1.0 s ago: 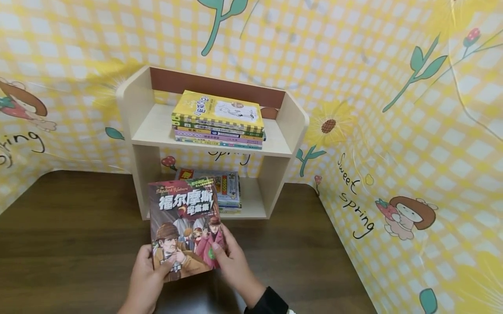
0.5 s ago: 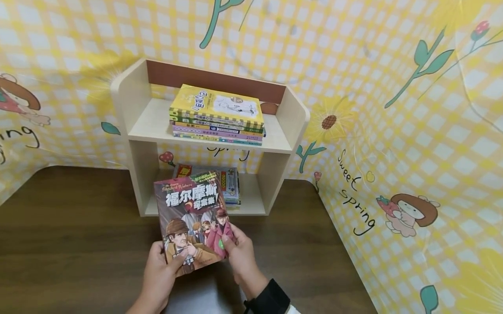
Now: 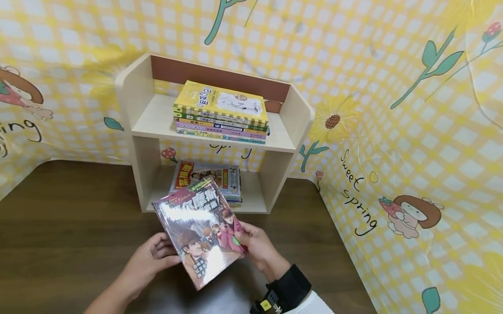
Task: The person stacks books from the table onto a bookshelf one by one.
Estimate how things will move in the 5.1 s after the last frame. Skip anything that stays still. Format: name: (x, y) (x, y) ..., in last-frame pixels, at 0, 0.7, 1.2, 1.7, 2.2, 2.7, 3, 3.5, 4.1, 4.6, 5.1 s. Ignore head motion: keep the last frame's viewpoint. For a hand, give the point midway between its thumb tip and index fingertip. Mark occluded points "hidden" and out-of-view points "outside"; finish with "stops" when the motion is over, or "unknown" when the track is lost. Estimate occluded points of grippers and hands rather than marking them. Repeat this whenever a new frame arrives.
Sherlock Holmes book with a dark red illustrated cover: (201, 230) (211, 252) (209, 248) (209, 233) (205, 221) (204, 208) (210, 181) (222, 129) (223, 112) (223, 105) hidden
left hand: (174, 246) (167, 240) (169, 241) (168, 234) (161, 229) (158, 219) (164, 190) (178, 127) (185, 108) (189, 100) unknown
right hand: (226, 225) (236, 233) (233, 224) (242, 204) (244, 212) (240, 217) (248, 193) (257, 140) (253, 122) (250, 114) unknown

